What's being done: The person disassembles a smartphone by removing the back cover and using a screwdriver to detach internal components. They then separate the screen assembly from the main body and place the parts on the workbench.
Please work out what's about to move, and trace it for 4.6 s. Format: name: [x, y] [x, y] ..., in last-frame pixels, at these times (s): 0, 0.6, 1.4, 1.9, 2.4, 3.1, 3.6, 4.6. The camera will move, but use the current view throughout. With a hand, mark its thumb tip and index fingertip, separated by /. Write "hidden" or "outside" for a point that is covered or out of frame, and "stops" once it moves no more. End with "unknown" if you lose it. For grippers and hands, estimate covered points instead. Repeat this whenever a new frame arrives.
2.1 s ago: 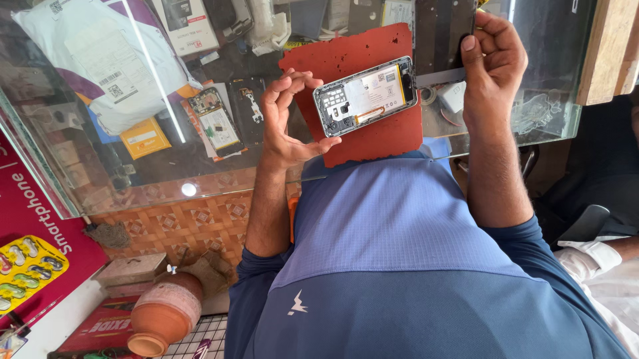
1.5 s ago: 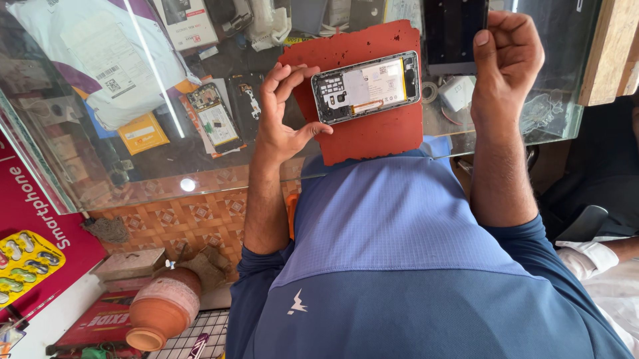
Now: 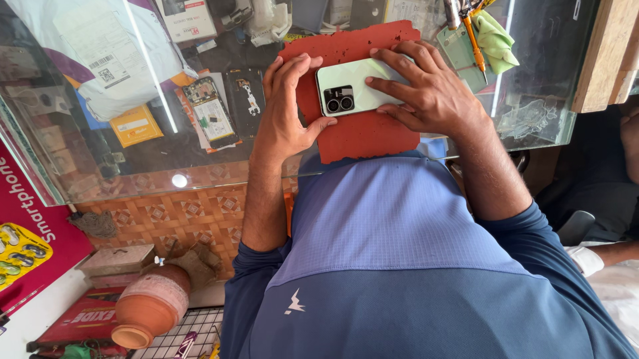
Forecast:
smartphone body: [365, 88] [365, 86] [367, 84] [371, 87] [370, 80] [372, 77] [373, 72] [367, 82]
mint green phone back cover: [367, 85] [367, 83] [367, 82] [372, 85] [372, 73] [373, 69] [373, 67] [367, 79]
left hand: [338, 121]/[309, 59] [331, 117]/[307, 65] [345, 122]/[336, 76] [344, 119]/[337, 82] [348, 96]/[357, 76] [353, 91]/[365, 79] [353, 94]/[385, 73] [364, 105]/[367, 91]
right hand: [379, 111]/[369, 81] [356, 115]/[340, 84] [349, 124]/[347, 64] [396, 131]/[408, 88] [401, 83]/[386, 70] [389, 89]/[389, 81] [400, 93]/[408, 65] [415, 78]/[423, 58]

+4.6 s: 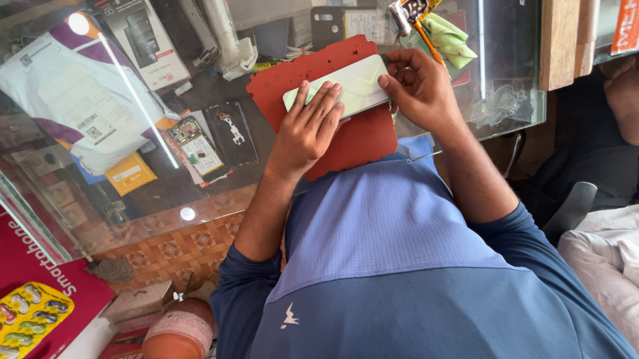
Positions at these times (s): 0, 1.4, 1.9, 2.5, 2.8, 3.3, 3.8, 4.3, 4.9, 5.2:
smartphone body: [338, 92] [341, 104] [342, 104] [345, 103] [340, 110] [339, 110] [335, 93] [331, 99] [299, 101] [309, 103]
mint green phone back cover: [338, 89] [341, 106] [342, 106] [345, 106] [340, 110] [339, 110] [335, 93] [333, 99] [299, 101] [309, 101]
left hand: [340, 114]/[340, 100] [320, 127]/[315, 109] [323, 121]/[315, 107] [318, 117]/[317, 107] [273, 115]/[280, 98] [302, 123]/[295, 99] [281, 122]/[289, 89] [333, 113]/[336, 93] [258, 86]/[320, 99] [271, 86]/[327, 101]
right hand: [384, 80]/[388, 59] [372, 91]/[372, 75] [354, 113]/[374, 80] [371, 84]/[372, 74] [395, 63]/[362, 67] [393, 127]/[368, 45] [377, 81]/[370, 53] [344, 83]/[343, 44] [344, 123]/[348, 119] [358, 137]/[351, 125]

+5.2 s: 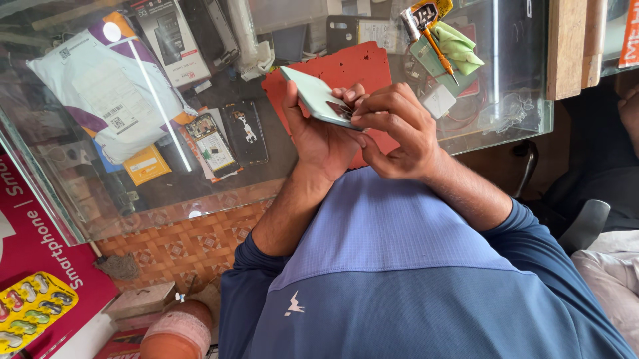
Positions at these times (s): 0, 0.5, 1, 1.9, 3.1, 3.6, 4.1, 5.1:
smartphone body: [319, 99] [308, 90] [308, 93] [303, 97] [252, 90] [296, 89] [297, 89] [298, 84]
mint green phone back cover: [319, 97] [309, 87] [310, 90] [303, 91] [252, 85] hidden hidden hidden
left hand: [284, 82]/[336, 98] [295, 80]/[318, 100] [301, 81]/[317, 96] [305, 90]/[311, 89] [247, 81]/[260, 82] [290, 79]/[319, 92] [293, 77]/[319, 89] [306, 79]/[311, 87]
right hand: [364, 133]/[358, 119] [361, 116]/[357, 105] [362, 117]/[357, 107] [368, 101]/[372, 99] [370, 96]/[373, 98] [347, 118]/[330, 92] [351, 111]/[334, 87] [351, 113]/[343, 91]

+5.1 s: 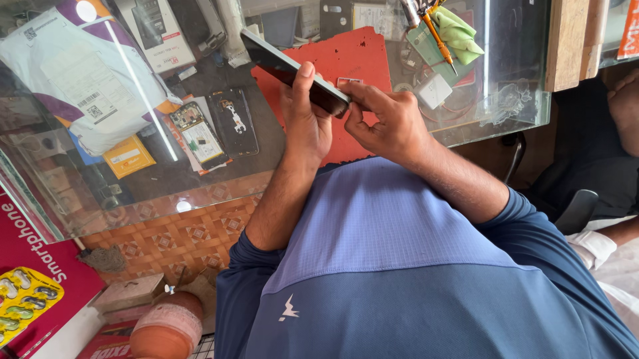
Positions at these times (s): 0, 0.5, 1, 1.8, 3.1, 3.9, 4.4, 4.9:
smartphone body: [296, 73] [298, 68] [303, 69] [338, 88] [359, 118] [365, 143] [366, 154] [346, 81]
left hand: [304, 67]/[308, 75] [317, 71]/[303, 63] [337, 82]/[307, 61] [348, 82]/[327, 85] [377, 142]/[328, 113] [376, 166]/[339, 130] [372, 168]/[340, 135] [352, 123]/[268, 55]
right hand: [353, 105]/[345, 81] [358, 112]/[345, 97] [355, 115]/[353, 108] [370, 73]/[366, 39] [405, 112]/[376, 94] [396, 132]/[383, 117] [400, 150]/[380, 137] [419, 102]/[401, 90]

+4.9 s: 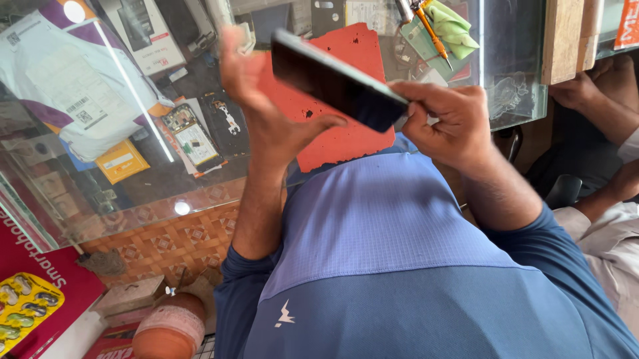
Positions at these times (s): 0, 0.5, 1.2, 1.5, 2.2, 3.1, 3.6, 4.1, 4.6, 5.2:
smartphone body: [339, 81] [305, 81] [299, 79] [301, 84] [299, 83] [333, 86] [341, 92] [349, 99] [364, 116] [373, 126]
left hand: [346, 124]/[258, 56] [329, 87]/[301, 63] [319, 81]/[297, 67] [316, 83]/[298, 71] [314, 90]/[299, 65] [371, 131]/[327, 62] [371, 138]/[307, 67] [372, 146]/[313, 74] [357, 156]/[331, 84] [359, 159]/[352, 97]
right hand: [415, 101]/[395, 89] [366, 131]/[355, 109] [362, 132]/[352, 108] [362, 133]/[346, 103] [361, 141]/[349, 119] [377, 110]/[363, 63] [374, 90]/[363, 38] [384, 76]/[382, 62] [413, 110]/[389, 86] [421, 121]/[398, 105]

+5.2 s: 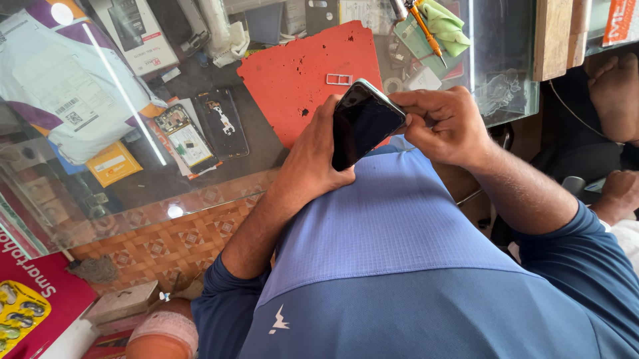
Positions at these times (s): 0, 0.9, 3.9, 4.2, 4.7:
smartphone body: [363, 123] [313, 107] [312, 102] stops
slim dark metal tool: hidden hidden hidden outside [460, 26]
left hand: [351, 157]/[342, 95] [364, 121]/[308, 75] [339, 111]/[279, 57] stops
right hand: [410, 116]/[387, 101] [353, 129]/[333, 96] unknown

